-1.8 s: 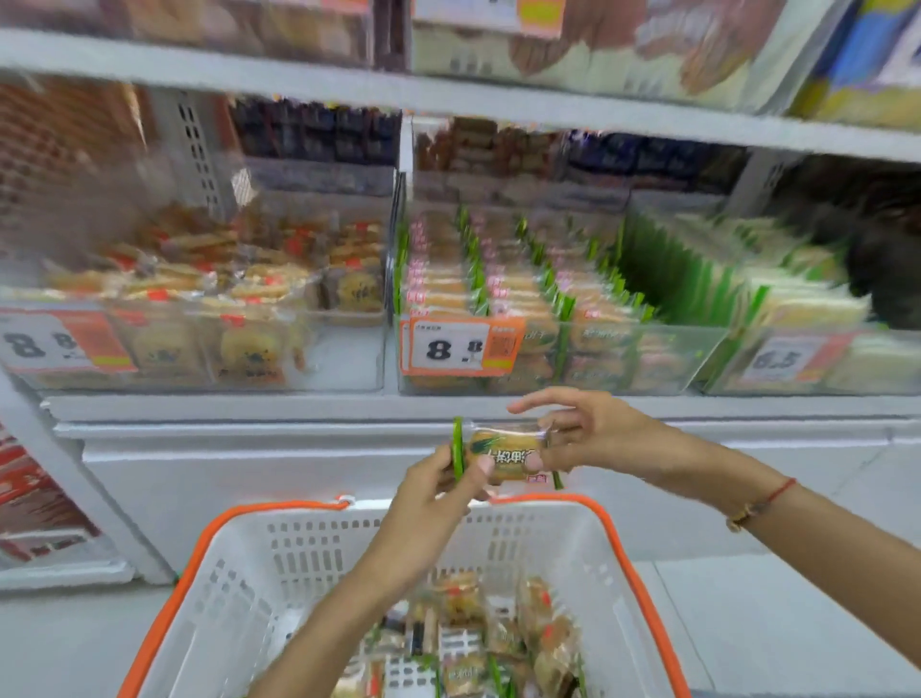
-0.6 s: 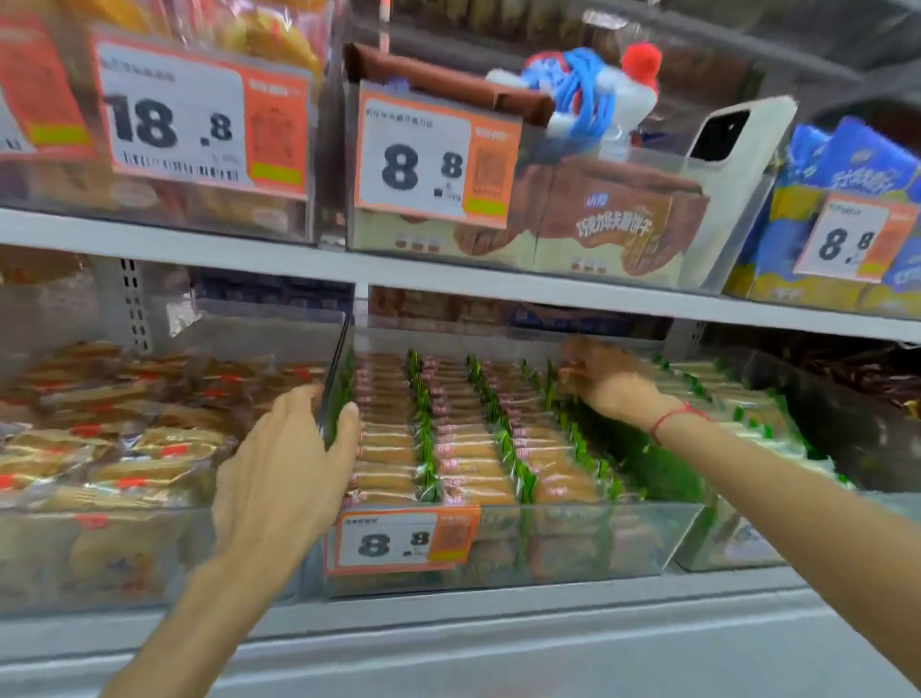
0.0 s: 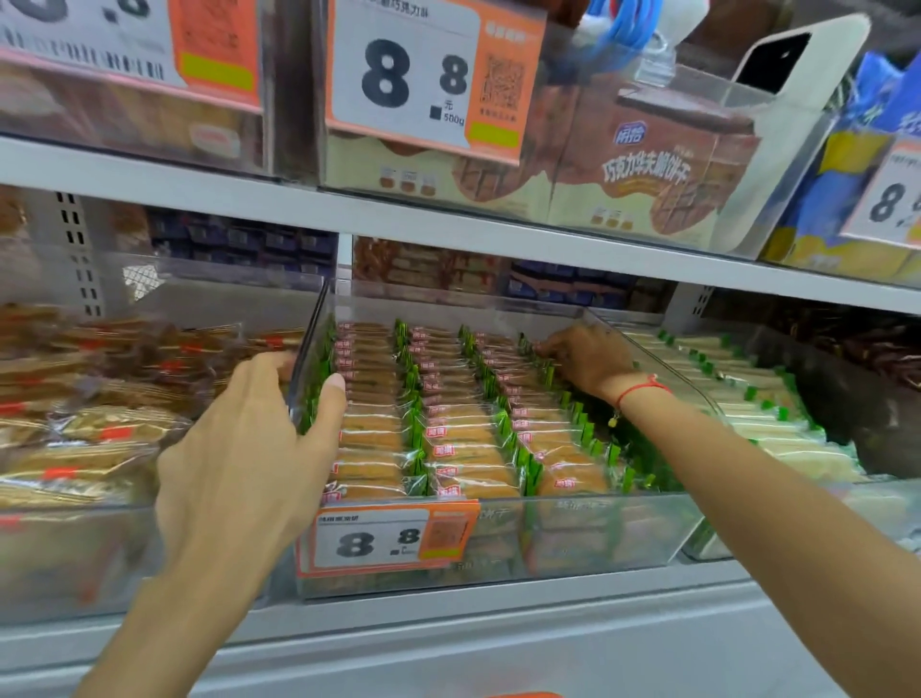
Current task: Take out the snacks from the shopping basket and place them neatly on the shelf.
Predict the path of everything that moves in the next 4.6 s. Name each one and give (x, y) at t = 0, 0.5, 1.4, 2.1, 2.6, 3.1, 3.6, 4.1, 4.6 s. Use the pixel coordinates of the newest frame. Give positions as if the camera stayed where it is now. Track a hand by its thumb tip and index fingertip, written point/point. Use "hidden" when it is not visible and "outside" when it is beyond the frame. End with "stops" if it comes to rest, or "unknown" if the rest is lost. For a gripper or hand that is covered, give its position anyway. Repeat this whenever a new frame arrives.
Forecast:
yellow pastry in clear wrapper: hidden hidden hidden outside outside outside (220, 376) (268, 411) (283, 417)
left hand: (330, 361)/(289, 357) (326, 381)/(305, 332) outside outside outside outside (41, 424)/(77, 379) (52, 419)/(109, 402) (40, 416)/(105, 408)
right hand: (556, 360)/(535, 345) (608, 431)/(590, 420) outside outside outside/(417, 686) outside (161, 418)/(135, 357) (176, 370)/(180, 359) (223, 414)/(220, 383)

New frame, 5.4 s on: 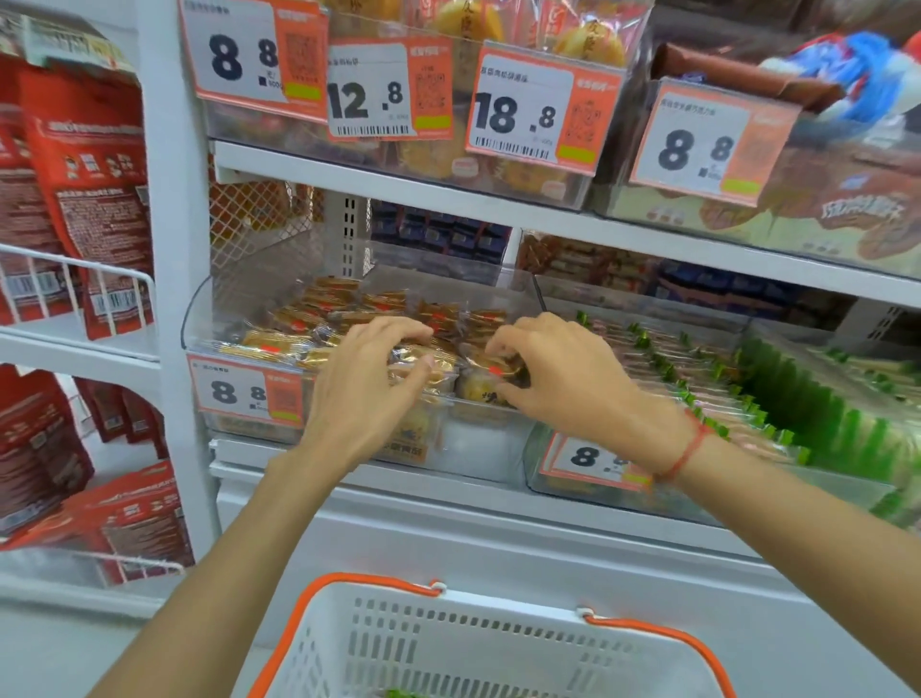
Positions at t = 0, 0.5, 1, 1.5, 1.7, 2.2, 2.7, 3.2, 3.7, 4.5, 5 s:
green-edged biscuit packet: outside outside outside outside outside (685, 606) (824, 413) (751, 370) (731, 362) hidden hidden
left hand: (430, 352)/(435, 327) (485, 661)/(477, 622) outside outside outside (638, 597)/(633, 578) (605, 345)/(598, 314) (576, 342)/(547, 310) (576, 341)/(542, 310) (649, 392)/(637, 363) outside/(507, 697)
right hand: (493, 375)/(486, 344) (557, 697)/(545, 663) outside outside outside (694, 591)/(672, 563) (811, 431)/(831, 412) (753, 377)/(739, 355) (725, 370)/(712, 358) (772, 483)/(751, 451) outside

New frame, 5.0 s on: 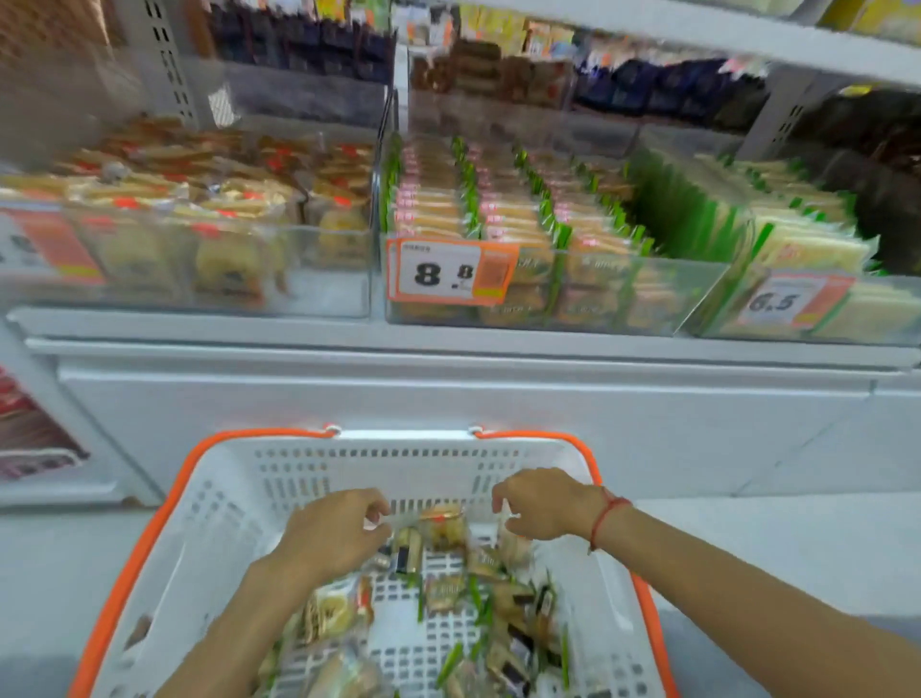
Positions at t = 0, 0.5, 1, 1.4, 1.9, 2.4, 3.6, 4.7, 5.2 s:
green-edged biscuit packet: (465, 681) (465, 681) (451, 650) (463, 471) (551, 351) (672, 181) (612, 177) hidden hidden
green-edged biscuit packet: (544, 604) (544, 604) (544, 604) (544, 604) (544, 604) (544, 604) (544, 604) (544, 604) (515, 568)
left hand: (394, 514)/(395, 503) outside/(361, 684) (367, 666)/(371, 667) (439, 458)/(455, 468) (527, 365)/(521, 352) (407, 151)/(378, 92) (401, 133)/(371, 121) (398, 524)/(401, 510) (353, 695)/(366, 644)
right hand: (504, 514)/(491, 499) (481, 665)/(445, 645) (465, 631)/(448, 627) (479, 455)/(471, 441) (531, 346)/(530, 331) (660, 196)/(657, 178) (618, 195)/(595, 179) (521, 530)/(519, 521) (542, 618)/(532, 603)

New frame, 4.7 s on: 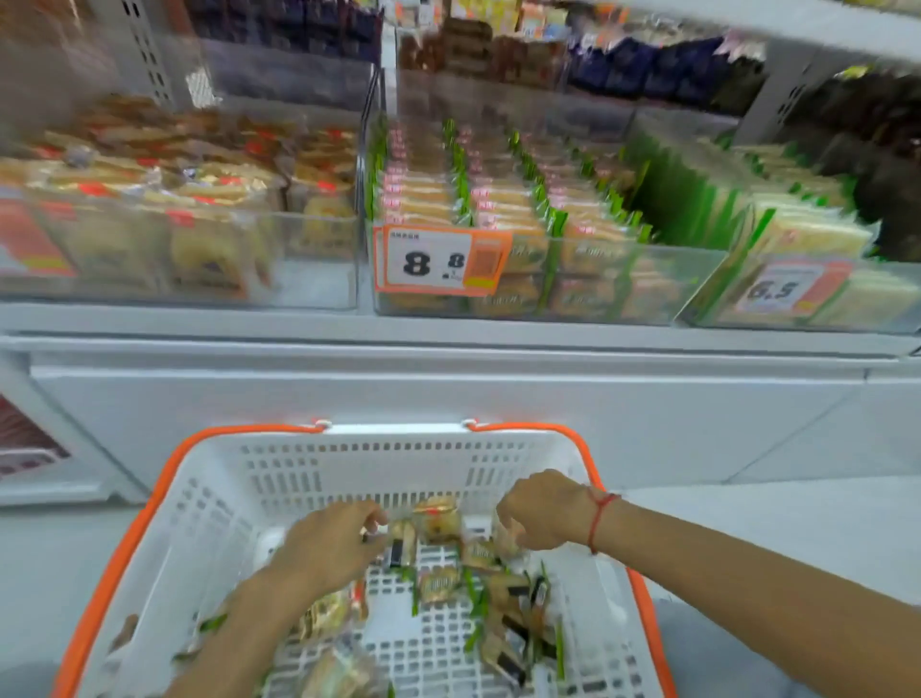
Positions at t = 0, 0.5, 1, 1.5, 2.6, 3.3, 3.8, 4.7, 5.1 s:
green-edged biscuit packet: (540, 594) (506, 559) (471, 522) (478, 431) (653, 173) (619, 165) (609, 174) hidden hidden
left hand: (390, 522)/(393, 508) (346, 694)/(359, 642) (401, 562)/(407, 525) (463, 434)/(469, 420) (392, 145)/(372, 94) (379, 115)/(362, 103) (382, 114)/(363, 106) (416, 310)/(422, 299) (364, 563)/(377, 554)
right hand: (516, 526)/(513, 516) (537, 612)/(527, 596) (466, 535)/(466, 511) (492, 405)/(485, 437) (642, 173)/(640, 151) (606, 180)/(599, 169) (612, 189)/(595, 178) (542, 390)/(526, 375) (505, 541)/(505, 541)

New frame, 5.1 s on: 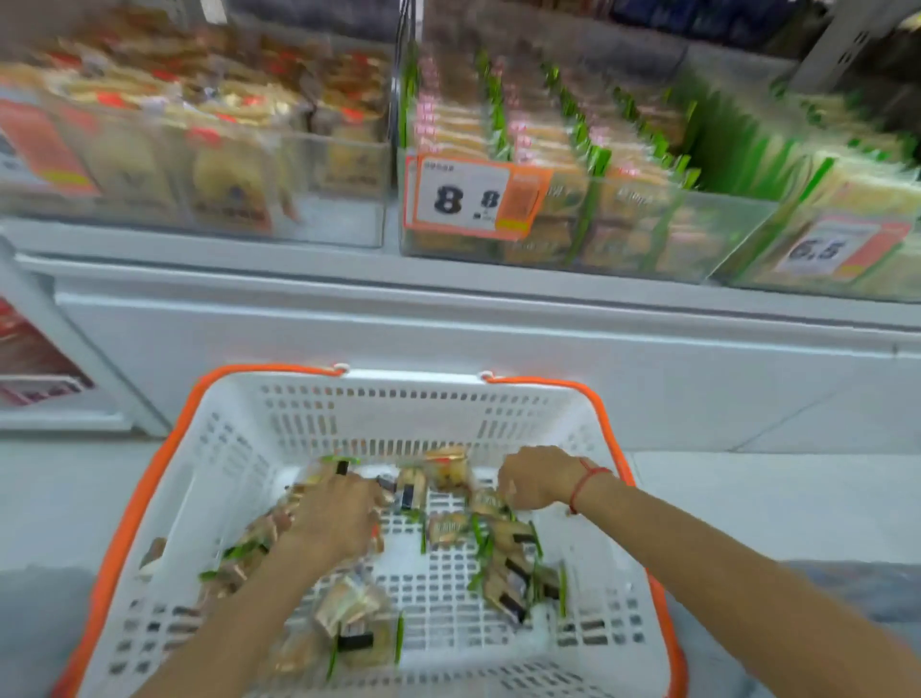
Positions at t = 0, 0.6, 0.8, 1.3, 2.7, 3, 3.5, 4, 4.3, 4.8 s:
green-edged biscuit packet: (548, 583) (512, 553) (500, 544) (480, 405) (723, 97) (677, 107) (669, 121) hidden hidden hidden
left hand: (379, 503)/(391, 495) (341, 644)/(351, 619) (368, 585)/(375, 570) (453, 401)/(460, 387) (397, 23)/(393, 13) (389, 27)/(390, 19) (391, 29)/(394, 25) (424, 46)/outside (446, 275)/(453, 247) (349, 560)/(368, 548)
right hand: (515, 490)/(514, 491) (538, 579)/(534, 578) (486, 560)/(514, 552) (490, 386)/(461, 404) (711, 104)/(722, 66) (664, 134)/(644, 117) (666, 133)/(650, 120) (675, 149)/(669, 113) (543, 328)/(523, 298) (507, 534)/(508, 545)

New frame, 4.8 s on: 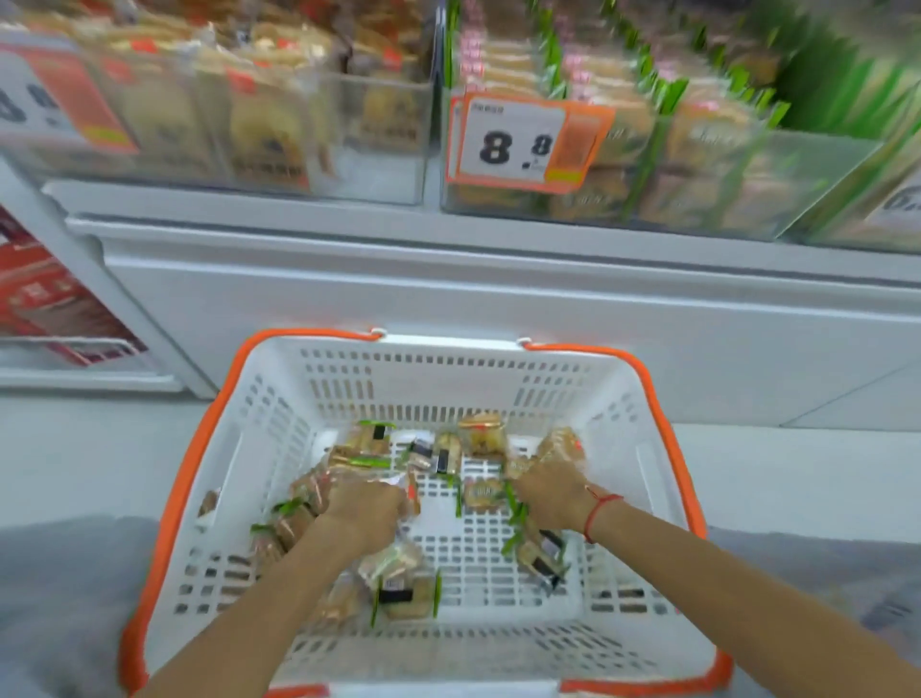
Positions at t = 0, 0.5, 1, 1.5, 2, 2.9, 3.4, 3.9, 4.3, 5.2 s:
green-edged biscuit packet: hidden (522, 539) (490, 455) (563, 383) (643, 226) (794, 34) (772, 60) hidden hidden hidden
green-edged biscuit packet: (545, 543) (545, 543) (545, 543) (545, 543) hidden hidden hidden hidden hidden (511, 560)
left hand: (390, 517)/(408, 507) (370, 572)/(404, 537) (465, 457)/(471, 431) (537, 355)/(546, 344) (611, 247)/(600, 196) (582, 64)/outside (578, 81)/outside (560, 86)/outside (471, 321)/(469, 285) (394, 585)/(393, 569)
right hand: (545, 499)/(546, 510) (519, 551)/(524, 538) (493, 471)/(489, 474) (550, 374)/(538, 369) (621, 238)/(620, 184) (762, 57)/(737, 42) (758, 71)/(728, 55) (763, 50)/(753, 21) (541, 343)/(530, 338) (510, 556)/(520, 554)

